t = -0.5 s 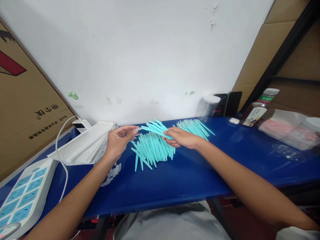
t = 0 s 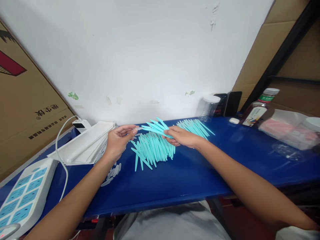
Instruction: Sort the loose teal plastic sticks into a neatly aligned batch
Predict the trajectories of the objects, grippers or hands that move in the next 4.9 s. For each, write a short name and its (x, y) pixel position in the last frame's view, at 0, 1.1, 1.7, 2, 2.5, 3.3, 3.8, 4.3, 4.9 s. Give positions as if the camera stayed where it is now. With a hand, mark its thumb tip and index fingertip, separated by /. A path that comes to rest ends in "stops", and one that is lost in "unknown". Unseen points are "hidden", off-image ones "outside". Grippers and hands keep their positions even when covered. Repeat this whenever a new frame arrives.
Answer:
bunch of teal plastic sticks: (158, 128) (159, 128) (155, 131) (155, 130) (152, 132) (156, 131) (159, 126) (159, 127) (158, 128)
clear plastic cap: (138, 129) (140, 129) (141, 133) (143, 133) (147, 136) (149, 139) hidden hidden hidden
clear plastic cap: hidden hidden hidden hidden hidden hidden (124, 143) (127, 138) (138, 131)
left hand: (138, 130)/(136, 127) (139, 131)/(138, 128) (141, 133)/(139, 132) (141, 133)/(142, 133) (145, 137)/(145, 138) (148, 141)/(147, 142) (125, 145)/(123, 144) (131, 140)/(128, 140) (136, 130)/(136, 131)
right hand: (164, 132)/(166, 139) (163, 132)/(166, 139) (161, 135)/(163, 141) (161, 134)/(163, 140) (158, 135)/(162, 140) (158, 132)/(168, 139) (163, 126)/(175, 132) (162, 127)/(174, 133) (161, 130)/(173, 136)

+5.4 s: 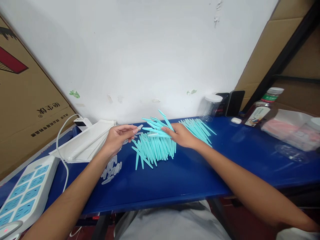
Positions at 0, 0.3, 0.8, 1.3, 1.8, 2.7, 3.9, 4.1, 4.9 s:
bunch of teal plastic sticks: (159, 127) (160, 128) (156, 132) (160, 128) (160, 128) (155, 133) (155, 133) (158, 130) (155, 132)
clear plastic cap: (139, 127) (140, 131) (146, 136) hidden hidden hidden hidden hidden hidden
clear plastic cap: hidden hidden hidden hidden (127, 155) (134, 128) hidden hidden hidden
left hand: (138, 131)/(137, 129) (139, 133)/(139, 129) (144, 137)/(145, 133) (120, 167)/(123, 159) (127, 158)/(127, 154) (132, 129)/(132, 127) (130, 145)/(130, 139) (118, 160)/(120, 154) (136, 134)/(138, 132)
right hand: (162, 128)/(174, 134) (162, 129)/(174, 135) (159, 133)/(169, 139) (162, 129)/(174, 134) (162, 129)/(174, 134) (159, 135)/(173, 138) (159, 134)/(172, 138) (161, 132)/(173, 136) (160, 134)/(173, 138)

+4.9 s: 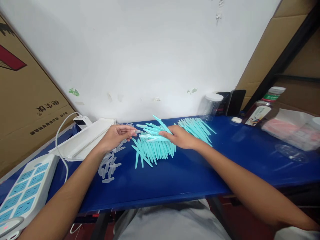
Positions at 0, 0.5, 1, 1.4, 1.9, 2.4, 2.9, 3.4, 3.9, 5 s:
clear plastic cap: hidden hidden hidden hidden hidden hidden hidden hidden (121, 161) (139, 130)
left hand: (136, 133)/(137, 131) (138, 133)/(139, 133) (138, 131)/(138, 136) (137, 128)/(137, 134) (136, 126)/(138, 133) (139, 128)/(140, 133) (138, 127)/(139, 133) (142, 133)/(141, 136) (120, 165)/(119, 161) (138, 131)/(136, 129)

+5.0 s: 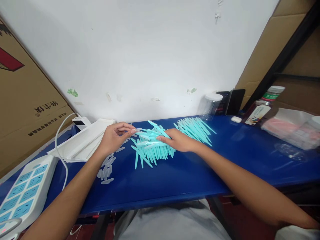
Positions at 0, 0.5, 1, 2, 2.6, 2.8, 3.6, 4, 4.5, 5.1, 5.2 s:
bunch of teal plastic sticks: (153, 136) (153, 136) (152, 140) (156, 131) (153, 135) (152, 138) (152, 142) (152, 142) (151, 145) stops
clear plastic cap: (138, 130) (139, 130) (143, 134) hidden hidden hidden hidden hidden hidden hidden hidden
clear plastic cap: hidden hidden hidden (121, 148) (128, 131) (131, 127) (140, 130) (140, 129) (142, 133) stops
left hand: (137, 131)/(135, 129) (137, 131)/(136, 129) (141, 136)/(141, 133) (121, 148)/(120, 143) (130, 134)/(129, 132) (131, 128)/(130, 125) (138, 131)/(136, 129) (137, 130)/(136, 127) (140, 134)/(140, 132) (144, 137)/(145, 133) (144, 138)/(143, 140)
right hand: (158, 138)/(170, 141) (157, 138)/(170, 141) (156, 143)/(170, 143) (161, 132)/(173, 136) (159, 136)/(171, 139) (157, 141)/(172, 140) (156, 147)/(170, 144) (156, 147)/(170, 145) (156, 151)/(169, 148) stops

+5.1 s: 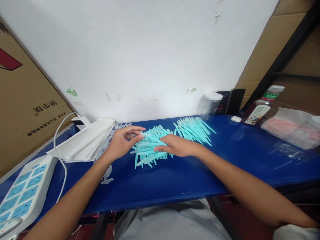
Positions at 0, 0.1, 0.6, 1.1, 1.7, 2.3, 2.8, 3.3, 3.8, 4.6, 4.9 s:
clear plastic cap: hidden hidden hidden hidden hidden (115, 159) (131, 137) (137, 137) (138, 137) (142, 137) hidden
left hand: (144, 137)/(145, 133) (144, 138)/(143, 139) (145, 140)/(142, 146) (139, 134)/(138, 138) (125, 144)/(122, 144) (116, 160)/(114, 159) (134, 137)/(133, 138) (136, 138)/(135, 137) (136, 138)/(135, 136) (142, 138)/(141, 138) (136, 128)/(140, 131)
right hand: (155, 150)/(168, 149) (155, 150)/(168, 148) (155, 151)/(168, 149) (156, 148)/(169, 146) (157, 145)/(172, 142) (157, 146)/(171, 142) (157, 144)/(172, 141) (157, 146)/(171, 143) (158, 145)/(172, 143) (155, 147)/(170, 144) (156, 144)/(171, 147)

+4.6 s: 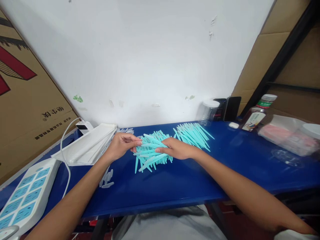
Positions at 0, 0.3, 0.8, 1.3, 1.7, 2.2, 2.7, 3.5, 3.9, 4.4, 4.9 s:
clear plastic cap: hidden hidden hidden hidden (134, 140) (145, 143) (142, 142) (147, 142) (150, 146) (151, 146) (149, 140)
left hand: (143, 143)/(142, 142) (138, 133)/(141, 136) (124, 153)/(122, 151) unknown
right hand: (155, 151)/(170, 149) (156, 148)/(170, 152) (157, 148)/(172, 147) (157, 147)/(172, 147) (157, 146)/(171, 148) (157, 142)/(165, 148) (157, 143)/(160, 148) (156, 145)/(159, 151) (154, 147)/(157, 151) (154, 148)/(156, 153) (156, 141)/(158, 148)

